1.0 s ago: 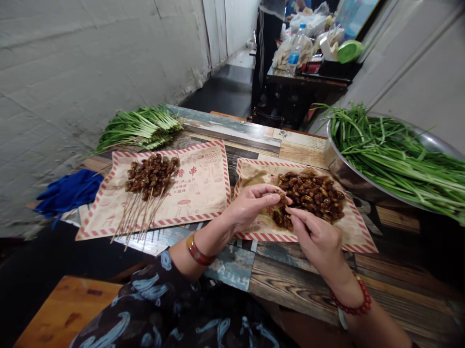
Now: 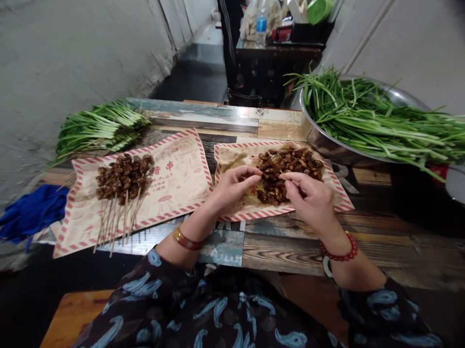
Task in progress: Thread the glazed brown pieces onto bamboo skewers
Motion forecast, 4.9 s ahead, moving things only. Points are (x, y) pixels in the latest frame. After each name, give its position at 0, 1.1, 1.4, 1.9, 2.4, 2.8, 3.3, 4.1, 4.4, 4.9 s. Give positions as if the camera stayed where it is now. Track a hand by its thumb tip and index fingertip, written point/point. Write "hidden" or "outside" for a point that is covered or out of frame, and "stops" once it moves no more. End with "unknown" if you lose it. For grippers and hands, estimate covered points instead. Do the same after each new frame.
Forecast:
bamboo skewer: (277, 177) (275, 176) (266, 182) (266, 182) (266, 184) (266, 183) (264, 184) stops
glazed brown piece: (267, 173) (268, 173) (260, 176) (261, 177) (260, 178) (261, 177) (258, 178) (258, 178) (255, 175) (253, 175)
left hand: (261, 178)/(263, 175) (244, 164)/(247, 161) (238, 159)/(240, 152) (237, 159)/(239, 155) (237, 159)/(238, 157) (239, 160)/(240, 157) (242, 164)/(243, 160) (244, 165)/(249, 161) (238, 164)/(241, 159) (240, 164)/(242, 160)
right hand: (288, 183)/(279, 178) (288, 185)/(278, 181) (279, 194)/(267, 187) (278, 195)/(265, 187) (277, 196)/(264, 187) (277, 195)/(265, 187) (275, 195)/(262, 187) (272, 194)/(265, 192) (272, 194)/(269, 198) (269, 195)/(266, 199)

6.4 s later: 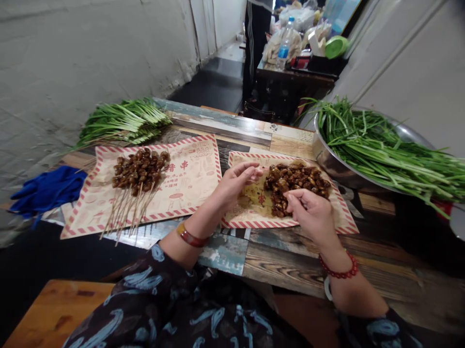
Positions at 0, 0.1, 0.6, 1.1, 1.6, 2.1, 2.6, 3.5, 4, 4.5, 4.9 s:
bamboo skewer: (281, 191) (294, 188) (301, 185) (299, 187) (286, 199) (287, 199) (288, 199) (288, 200) (285, 200) (282, 200) (279, 196)
glazed brown piece: (276, 187) (286, 185) (295, 180) (293, 182) (281, 192) (283, 192) (283, 193) (283, 193) (281, 193) (278, 192) (274, 189)
glazed brown piece: (269, 179) (276, 181) (288, 175) (285, 175) (271, 182) (272, 183) (273, 184) (272, 184) (271, 185) (269, 182) (266, 180)
glazed brown piece: hidden hidden hidden (275, 196) (259, 168) (254, 166) (255, 167) (256, 168) (258, 173) (261, 172) (257, 173)
left hand: (257, 167)/(260, 165) (263, 174)/(265, 170) (279, 213)/(283, 209) (273, 200)/(278, 198) (259, 169)/(258, 169) (254, 167)/(256, 165) (255, 168)/(257, 164) (257, 171)/(258, 167) (260, 176)/(264, 172) (259, 170)/(265, 167) (255, 168)/(259, 166)
right hand: (289, 196)/(285, 199) (301, 193)/(297, 195) (309, 189)/(302, 192) (305, 190)/(299, 194) (292, 202)/(287, 205) (293, 204)/(288, 206) (293, 203)/(287, 205) (294, 203)/(287, 205) (292, 204)/(287, 206) (287, 203)/(283, 206) (288, 202)/(284, 204)

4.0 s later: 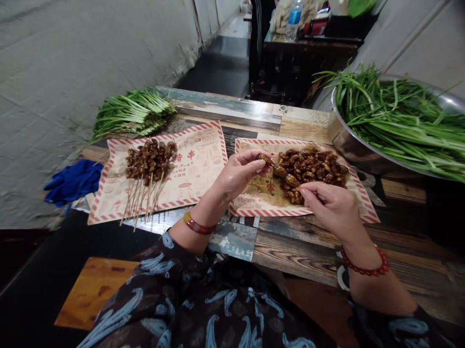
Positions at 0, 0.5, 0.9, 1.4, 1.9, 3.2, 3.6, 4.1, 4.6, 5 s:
bamboo skewer: (296, 188) (292, 188) (289, 184) (288, 185) (287, 184) (284, 183) stops
glazed brown piece: (291, 181) (288, 180) (283, 177) (283, 176) (281, 176) (278, 177) (277, 175) (276, 175) (278, 175) (275, 173)
glazed brown piece: (280, 172) (278, 169) (274, 167) (274, 167) (273, 168) (270, 167) (269, 167) (267, 166) (269, 167) (266, 165)
left hand: (268, 163)/(271, 158) (266, 157)/(273, 153) (262, 154)/(266, 152) stops
right hand: (303, 192)/(297, 194) (298, 191)/(293, 195) (298, 191)/(294, 192) (297, 190)/(293, 194) (296, 190)/(292, 194) (292, 189)/(287, 193) (290, 188)/(286, 195) (289, 188)/(286, 195) (292, 188)/(289, 195) (288, 186)/(286, 193)

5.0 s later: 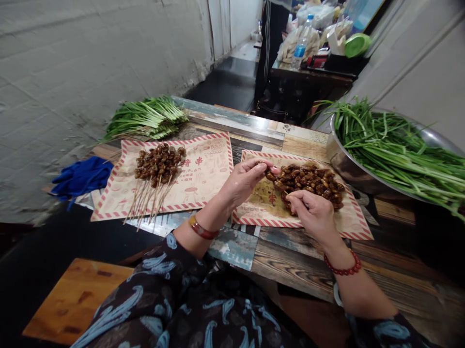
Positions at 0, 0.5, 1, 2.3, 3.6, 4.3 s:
bamboo skewer: (285, 192) (283, 191) (282, 191) (278, 185) (276, 189) (281, 188)
glazed brown piece: (279, 185) (278, 184) (279, 184) (273, 176) (273, 184) (277, 181)
glazed brown piece: (271, 176) (271, 176) (273, 174) (266, 161) (265, 171) (271, 167)
glazed brown piece: (266, 169) (266, 170) (266, 165) (259, 149) (258, 154) (265, 153)
left hand: (269, 165)/(273, 166) (269, 166)/(273, 167) (271, 164)/(275, 159) (281, 178)/(279, 183) (257, 154)/(266, 153) (272, 167)/(276, 167)

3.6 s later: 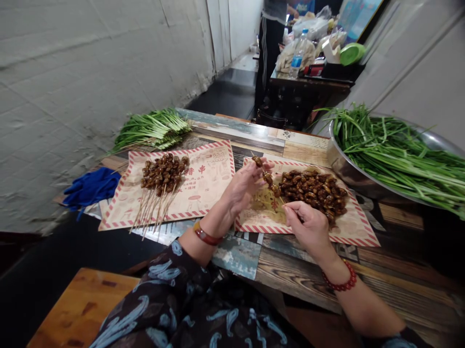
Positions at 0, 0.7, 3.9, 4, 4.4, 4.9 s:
left hand: (258, 162)/(267, 160) (274, 175)/(278, 174) unknown
right hand: (286, 208)/(283, 212) (288, 206)/(285, 209) (189, 194)/(195, 195) (231, 181)/(236, 182) (346, 230)/(340, 231) (339, 258)/(333, 250)

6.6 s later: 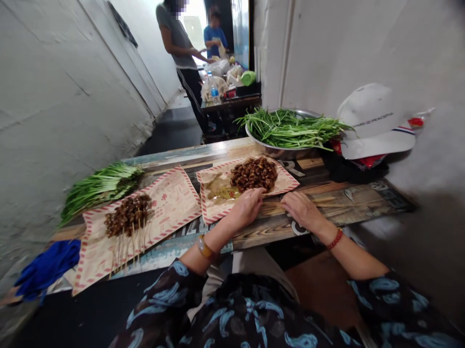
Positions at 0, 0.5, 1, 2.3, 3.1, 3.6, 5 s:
bunch of bare bamboo skewers: (292, 206) (290, 205) (287, 206) (310, 198) (302, 203) stops
bamboo skewer: hidden hidden hidden hidden hidden (299, 205) (261, 186)
left hand: (259, 203)/(267, 193) (256, 202)/(261, 199) (217, 199)/(219, 194) (275, 210)/(280, 195) (240, 180)/(239, 170) (247, 184)/(247, 174) (238, 186)/(240, 183)
right hand: (283, 206)/(283, 208) (295, 204)/(294, 205) (298, 202)/(295, 202) (327, 206)/(323, 205) (321, 210)/(323, 214) (310, 209)/(311, 212) (249, 165)/(249, 168)

